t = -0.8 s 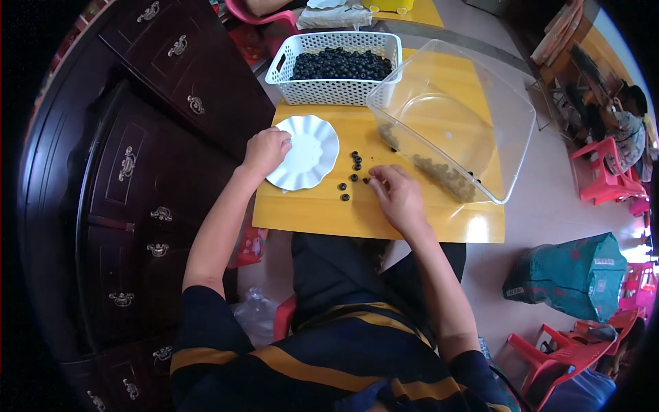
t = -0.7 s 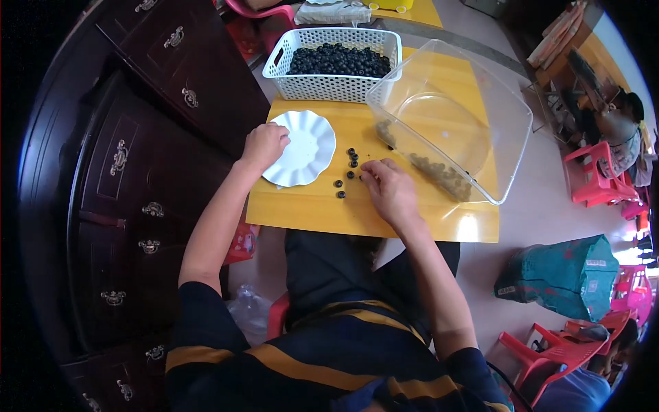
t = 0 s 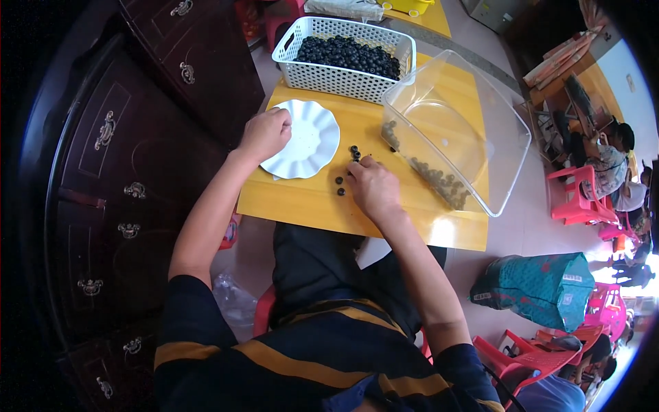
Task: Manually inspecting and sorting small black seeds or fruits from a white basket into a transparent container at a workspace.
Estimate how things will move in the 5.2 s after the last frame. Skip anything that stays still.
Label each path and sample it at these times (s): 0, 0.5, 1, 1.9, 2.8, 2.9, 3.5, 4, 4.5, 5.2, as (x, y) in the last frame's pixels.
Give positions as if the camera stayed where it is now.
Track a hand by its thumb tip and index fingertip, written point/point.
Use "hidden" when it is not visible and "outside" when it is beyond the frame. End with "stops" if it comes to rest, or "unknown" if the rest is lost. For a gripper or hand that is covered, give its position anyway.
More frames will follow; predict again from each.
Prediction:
small round black seed: (362, 181) (372, 189) (391, 234) hidden (393, 231) (397, 229) (405, 228) (410, 232) (409, 234) (399, 249)
left hand: (285, 125)/(285, 123) (292, 150)/(296, 144) (357, 219)/(359, 214) (394, 245)/(404, 238) (353, 172)/(354, 169) (357, 173)/(358, 170) (396, 223)/(401, 218) (401, 230)/(408, 225) (400, 233)/(408, 228) (395, 258)/(404, 246)
right hand: (352, 178)/(354, 173) (370, 191)/(372, 185) (392, 239)/(388, 226) (394, 242)/(388, 234) (397, 232)/(391, 224) (399, 230)/(393, 223) (406, 230)/(399, 220) (412, 234)/(407, 227) (410, 234)/(403, 227) (401, 250)/(404, 241)

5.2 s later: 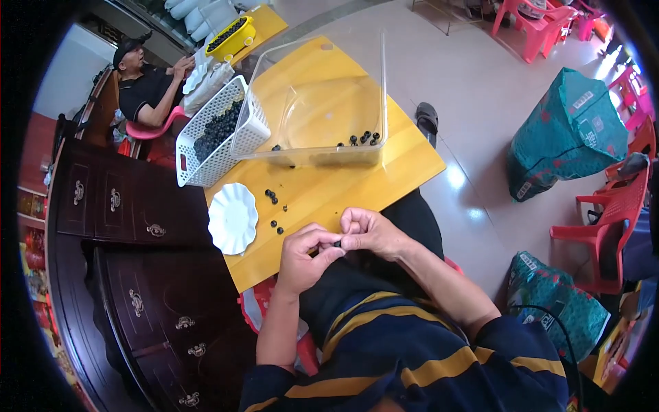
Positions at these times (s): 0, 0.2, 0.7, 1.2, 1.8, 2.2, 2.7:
small round black seed: (337, 244) (339, 241) (320, 221) hidden hidden hidden hidden
left hand: (342, 253)/(340, 238) (343, 248)/(340, 237) (320, 226)/(323, 215) (204, 158)/(200, 146) (291, 241)/(272, 228) (287, 214)/(274, 204) (296, 196)/(269, 181)
right hand: (342, 242)/(345, 232) (344, 238)/(346, 229) (349, 224)/(352, 223) (348, 227)/(351, 228) (349, 224)/(352, 224) (348, 227)/(351, 227) (336, 259)/(337, 265)

